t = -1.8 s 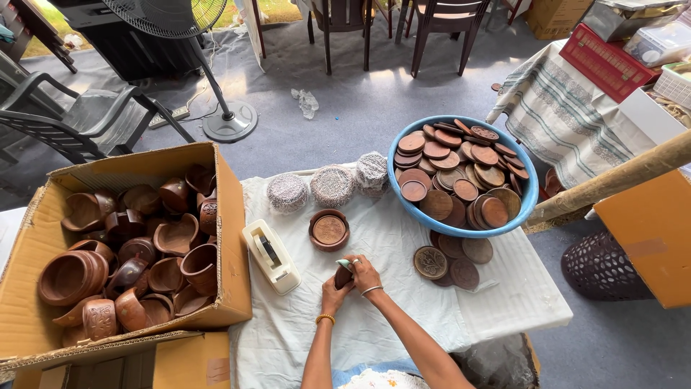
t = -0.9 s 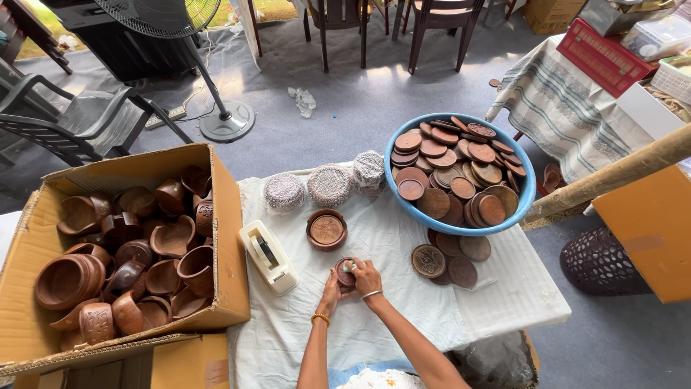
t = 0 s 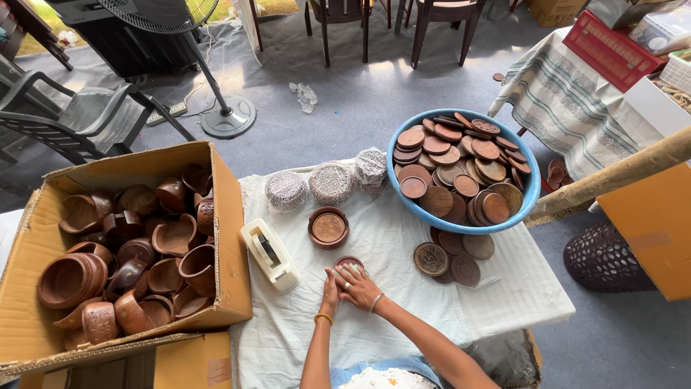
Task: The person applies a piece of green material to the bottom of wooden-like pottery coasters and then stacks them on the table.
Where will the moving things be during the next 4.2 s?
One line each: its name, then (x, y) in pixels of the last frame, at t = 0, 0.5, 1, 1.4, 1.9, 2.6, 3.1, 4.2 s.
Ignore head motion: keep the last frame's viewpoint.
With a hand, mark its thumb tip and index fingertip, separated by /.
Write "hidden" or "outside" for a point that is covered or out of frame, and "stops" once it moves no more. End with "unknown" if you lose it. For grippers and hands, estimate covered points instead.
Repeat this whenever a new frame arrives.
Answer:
left hand: (326, 267)/(345, 269) (325, 265)/(345, 265) (326, 265)/(346, 269) (325, 267)/(345, 265) (326, 266)/(342, 264) (329, 265)/(343, 261) (327, 265)/(341, 263) (332, 267)/(334, 258)
right hand: (341, 295)/(334, 270) (336, 284)/(338, 257) (336, 279)/(343, 253) (352, 285)/(337, 277) (345, 277)/(336, 270) (341, 282)/(342, 261) (341, 286)/(343, 260) (357, 277)/(343, 269)

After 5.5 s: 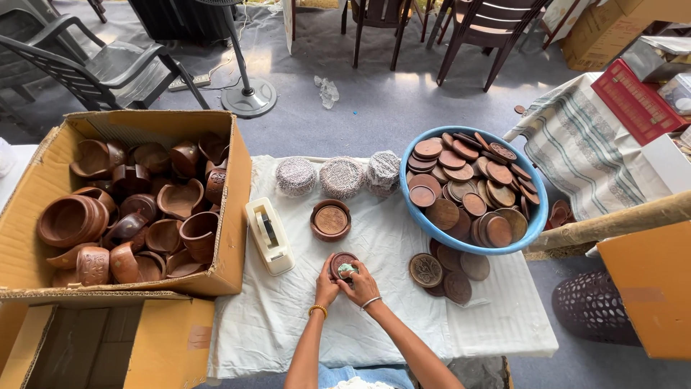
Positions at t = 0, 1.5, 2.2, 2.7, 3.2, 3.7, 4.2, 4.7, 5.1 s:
right hand: (342, 280)/(342, 272) (350, 271)/(347, 262) (352, 270)/(348, 262) (357, 274)/(348, 266) (353, 268)/(348, 258) (356, 278)/(349, 270) (346, 273)/(338, 266) (356, 264)/(351, 257) (353, 280)/(344, 273)

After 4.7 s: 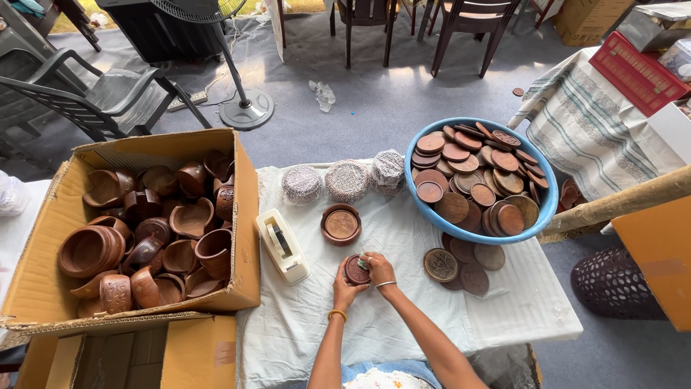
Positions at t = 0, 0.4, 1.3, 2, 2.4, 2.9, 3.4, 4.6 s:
small pale green piece of material: (364, 263) (358, 277) (362, 277) (384, 269) (367, 273) (356, 276) (361, 257) (346, 287)
left hand: (370, 286)/(349, 255) (369, 285)/(349, 255) (370, 286)/(351, 254) (355, 273)/(346, 256) (348, 276)/(333, 260) (337, 265)/(350, 275) (334, 265)/(354, 278) (329, 266)/(353, 267)
right hand: (366, 264)/(360, 257) (365, 279)/(355, 274) (365, 281)/(359, 274) (385, 260)/(384, 255) (369, 272)/(367, 266) (355, 287)/(344, 274) (362, 264)/(355, 251) (346, 299)/(341, 278)

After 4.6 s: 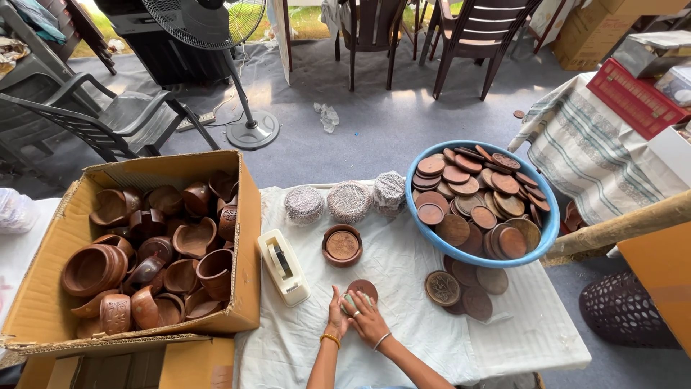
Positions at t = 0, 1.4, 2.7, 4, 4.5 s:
small pale green piece of material: (348, 306) (346, 284) (349, 288) (361, 273) (357, 284)
right hand: (348, 318)/(342, 297) (340, 299)/(350, 272) (354, 299)/(350, 277) (348, 294)/(354, 270) (349, 306)/(354, 281)

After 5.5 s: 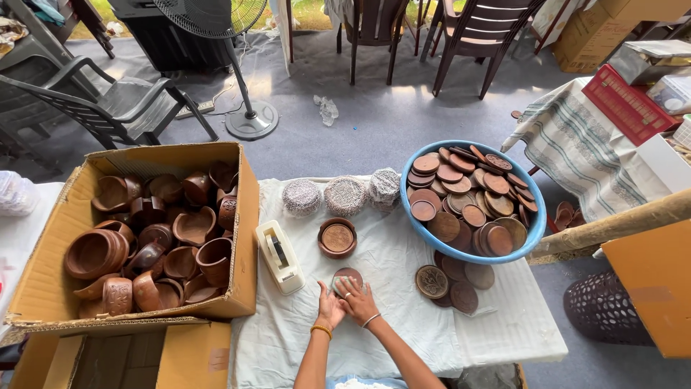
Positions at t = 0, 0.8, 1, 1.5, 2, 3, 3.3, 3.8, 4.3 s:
small pale green piece of material: (341, 286) (352, 270) (337, 281) (343, 281) (344, 278) (352, 278) (350, 278) (347, 268) (351, 268)
left hand: (317, 276)/(347, 272) (329, 279)/(335, 275) (335, 275)/(334, 268) (338, 278)/(335, 271) (329, 277)/(334, 271) (340, 286)/(338, 278) (347, 290)/(343, 280) (352, 293)/(346, 280) (344, 287)/(343, 276)
right hand: (340, 299)/(338, 279) (340, 286)/(344, 267) (338, 299)/(330, 282) (340, 295)/(337, 276) (336, 295)/(336, 274) (348, 287)/(349, 269) (349, 285)/(349, 267) (346, 278)/(342, 263) (350, 271)/(345, 265)

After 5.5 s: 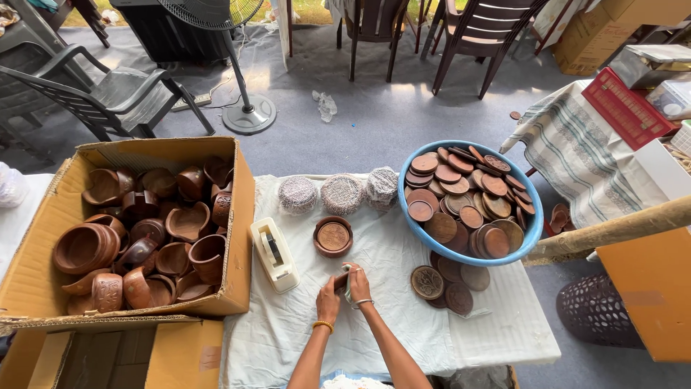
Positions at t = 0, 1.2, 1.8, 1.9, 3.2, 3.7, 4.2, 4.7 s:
small pale green piece of material: (348, 270) (335, 277) (342, 270) (335, 276) (331, 276) (345, 271) (349, 290) (337, 272)
right hand: (351, 267)/(345, 263) (334, 277)/(333, 269) (342, 271)/(343, 263) (336, 277)/(335, 268) (333, 276)/(330, 268) (347, 269)/(347, 267) (354, 267)/(351, 264) (340, 272)/(335, 262)

